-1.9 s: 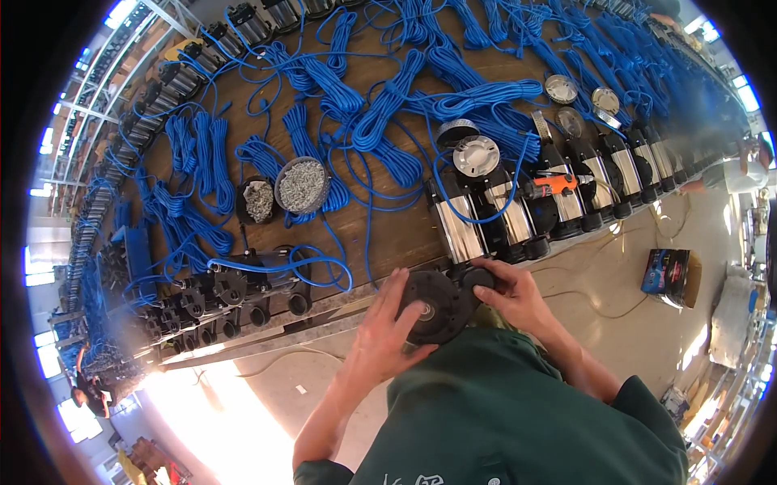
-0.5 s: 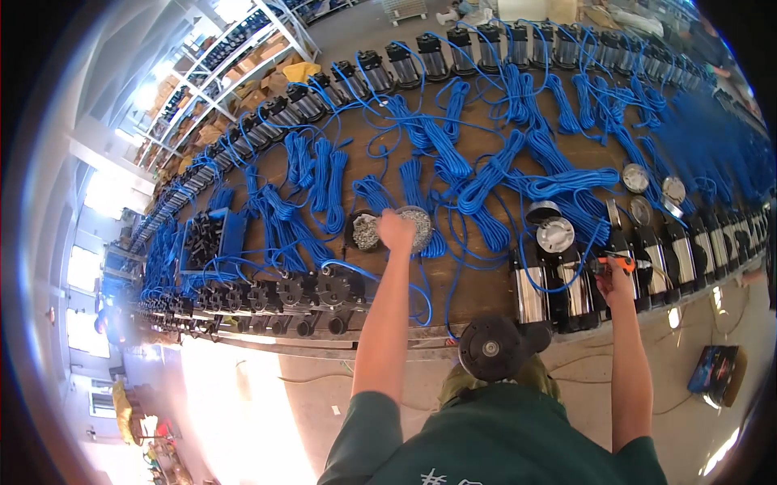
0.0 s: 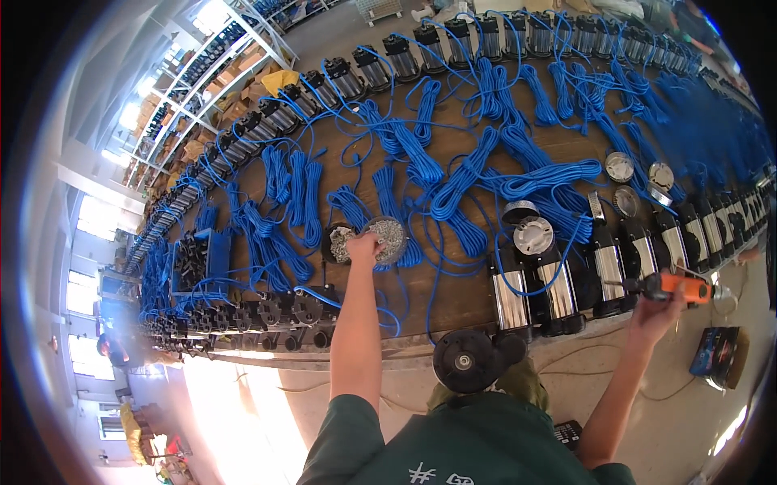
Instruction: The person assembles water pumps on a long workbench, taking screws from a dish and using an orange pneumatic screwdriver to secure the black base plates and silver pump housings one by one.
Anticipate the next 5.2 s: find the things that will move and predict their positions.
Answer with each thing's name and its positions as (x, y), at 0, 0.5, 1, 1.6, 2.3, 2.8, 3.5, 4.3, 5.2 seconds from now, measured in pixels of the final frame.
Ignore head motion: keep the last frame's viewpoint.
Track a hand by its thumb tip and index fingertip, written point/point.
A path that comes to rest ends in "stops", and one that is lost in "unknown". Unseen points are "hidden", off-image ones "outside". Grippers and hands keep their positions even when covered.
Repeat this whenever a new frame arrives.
orange pneumatic screwdriver: (680, 287) (686, 338) (686, 353) (670, 357) (497, 431) (477, 417) (439, 355) (434, 413) (385, 446)
small bunch of screws: (375, 245) (366, 244) (371, 241) (370, 244) (451, 347) hidden hidden (419, 382) (432, 395)
left hand: (374, 236)/(376, 235) (355, 236)/(363, 236) (359, 231)/(367, 232) (363, 232)/(366, 231) (439, 339)/(449, 345) (453, 331)/(463, 340) (478, 392)/(434, 343) (411, 377)/(414, 363) (423, 392)/(431, 379)
right hand: (669, 278)/(670, 261) (681, 315)/(687, 287) (669, 328)/(677, 287) (653, 335)/(660, 296) (530, 360)/(537, 308) (509, 355)/(511, 309) (456, 330)/(451, 308) (477, 366)/(476, 330) (453, 399)/(454, 369)

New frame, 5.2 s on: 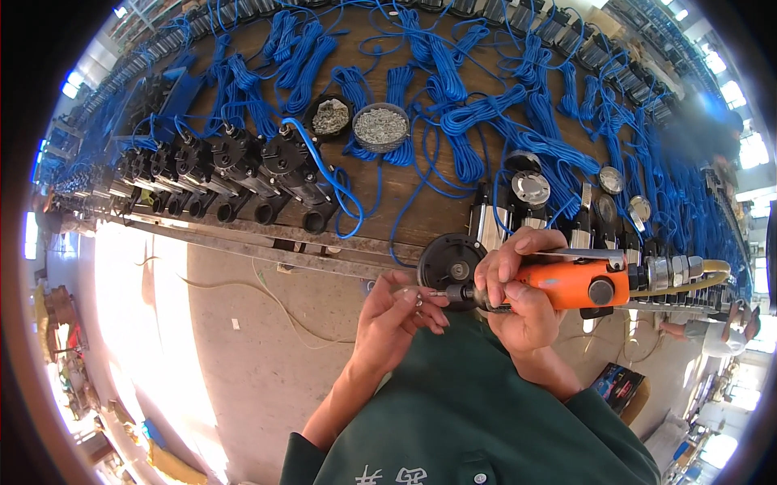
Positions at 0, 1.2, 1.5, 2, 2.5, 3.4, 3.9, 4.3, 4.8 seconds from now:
orange pneumatic screwdriver: (571, 284) (525, 301) (500, 320) (490, 323) (602, 326) (599, 239) (593, 261) (542, 219) (509, 224)
small bunch of screws: hidden hidden hidden hidden hidden (442, 241) (436, 235) (451, 234) (421, 244)
left hand: (410, 292)/(420, 280) (450, 304)/(449, 287) (450, 305)/(448, 288) (416, 244)/(417, 237) (383, 128)/(376, 125) (429, 238)/(446, 233) (421, 235)/(441, 228) (439, 243)/(451, 232) (444, 257)/(448, 234)
right hand: (508, 286)/(526, 243) (472, 298)/(480, 271) (448, 313)/(451, 295) (451, 312)/(443, 284) (549, 319)/(562, 292) (541, 233)/(562, 195) (541, 251)/(567, 213) (490, 220)/(501, 187) (459, 229)/(464, 197)

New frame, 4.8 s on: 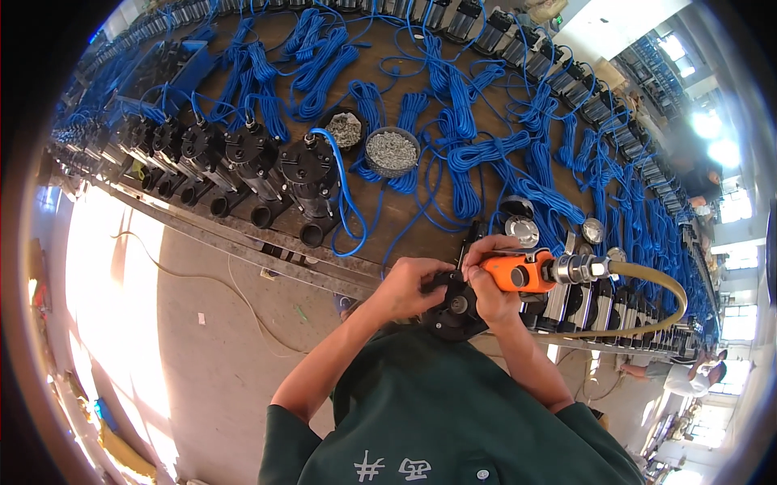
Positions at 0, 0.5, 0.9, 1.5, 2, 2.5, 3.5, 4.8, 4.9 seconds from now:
orange pneumatic screwdriver: (515, 270) (584, 306) (602, 319) (600, 333) (581, 352) (538, 358) (538, 345) (561, 278) (561, 270)
small bunch of screws: (425, 275) (395, 280) (449, 299) (463, 304) (472, 327) hidden hidden (446, 306) (447, 305)
left hand: (443, 289)/(449, 268) (387, 272)/(399, 263) (430, 280)/(442, 291) (454, 288)/(460, 297) (458, 335)/(469, 322) (448, 336)/(448, 329) (438, 326)/(441, 320) (439, 298)/(436, 303) (440, 297)/(438, 303)
right hand: (469, 268)/(479, 241) (535, 294)/(559, 265) (556, 316)/(578, 284) (555, 327)/(579, 299) (538, 344)/(556, 323) (493, 348)/(504, 333) (496, 345)/(495, 321) (519, 289)/(526, 253) (521, 283)/(527, 245)

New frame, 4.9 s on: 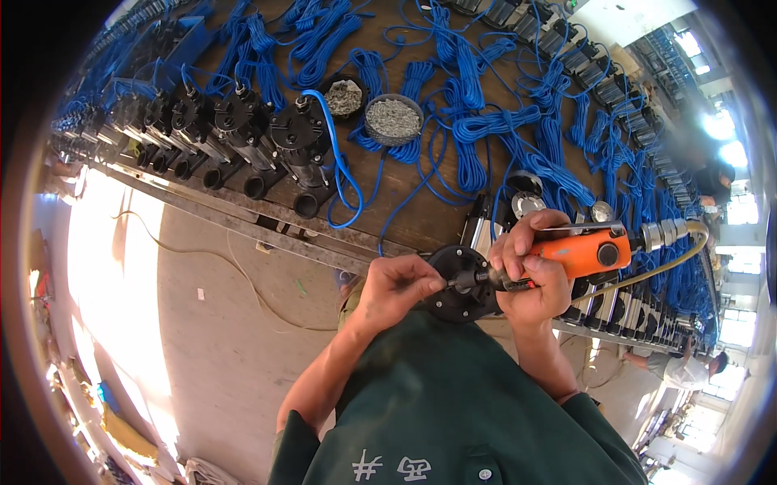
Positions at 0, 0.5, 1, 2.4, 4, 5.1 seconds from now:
orange pneumatic screwdriver: (575, 252) (544, 277) (522, 283) (626, 312) (603, 341) (589, 327)
round silver pump housing: (528, 205) (528, 205) (528, 205) (528, 205) (525, 205) (466, 290)
small bunch of screws: (447, 284) hidden hidden (478, 270) hidden hidden
left hand: (439, 274)/(437, 281) (434, 264)/(443, 268) (433, 285)/(431, 257) (468, 255)/(482, 266) (522, 225)/(519, 193) (460, 325)/(477, 248)
right hand: (530, 263)/(538, 221) (489, 272)/(504, 241) (465, 281)/(473, 254) (586, 302)/(605, 276) (579, 331)/(595, 314) (564, 318)/(575, 301)

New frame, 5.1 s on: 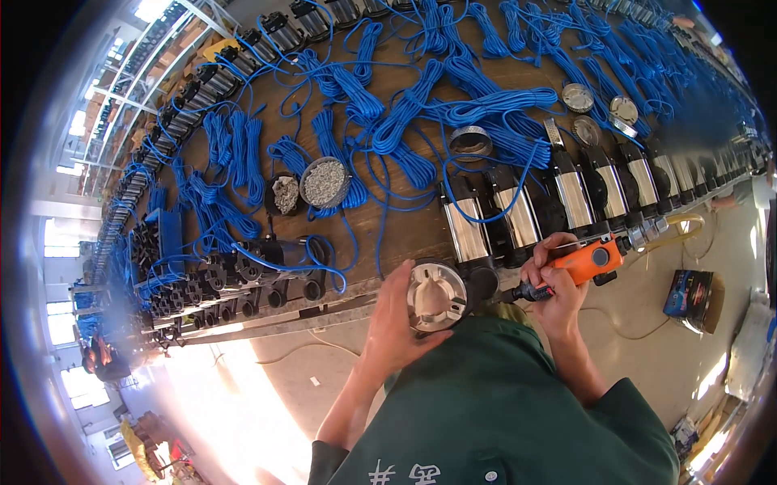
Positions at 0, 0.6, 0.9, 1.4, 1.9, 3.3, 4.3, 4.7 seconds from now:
orange pneumatic screwdriver: (584, 262) (568, 266) (582, 265) (607, 290) (608, 269) (574, 247) (507, 242) (463, 246)
small bunch of screws: hidden hidden hidden hidden (281, 199) (381, 263) (423, 260) hidden
left hand: (446, 330)/(408, 264) (446, 325)/(408, 261) (387, 246)/(357, 215) (296, 194)/(289, 189) (276, 192)/(278, 191) (371, 260)/(387, 264) (416, 254)/(421, 263) (441, 324)/(394, 264)
right hand: (546, 270)/(550, 243) (530, 277)/(535, 249) (543, 273)/(548, 245) (581, 288)/(584, 268) (584, 270)/(584, 248) (517, 259)/(526, 201) (454, 254)/(453, 216) (413, 264)/(405, 232)

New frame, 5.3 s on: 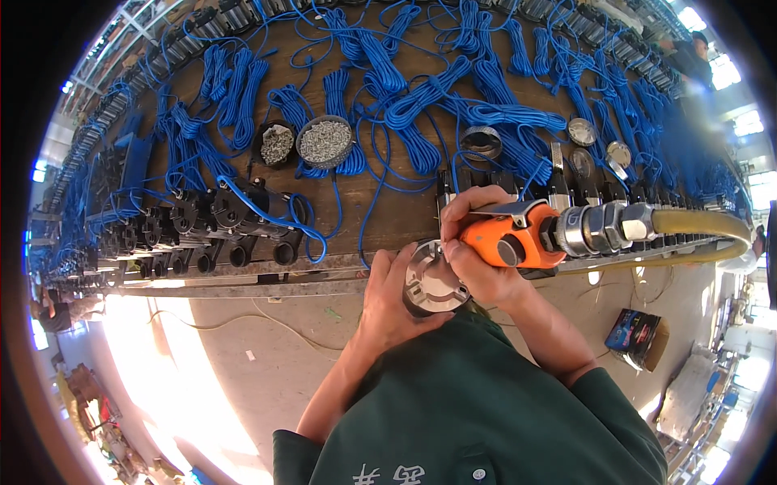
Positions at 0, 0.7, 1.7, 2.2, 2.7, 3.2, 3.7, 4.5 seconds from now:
orange pneumatic screwdriver: (510, 238) (529, 253) (634, 289) (619, 301) (582, 320) (568, 330) (637, 305) (630, 305)
small bunch of screws: hidden hidden (471, 274) (474, 299) (432, 287) (396, 276) (498, 280) (501, 283)
left hand: (443, 312)/(416, 246) (393, 289)/(375, 262) (455, 266)/(465, 261) (466, 296)/(474, 292) (458, 318)/(450, 255) (396, 280)/(400, 255) (486, 258)/(492, 263) (499, 267)/(500, 274)
right hand: (448, 246)/(453, 212) (469, 245)/(474, 207) (591, 286)/(613, 256) (582, 304)/(595, 278) (540, 318)/(554, 303) (530, 327)/(533, 312) (604, 299)/(624, 274) (597, 298)/(616, 276)

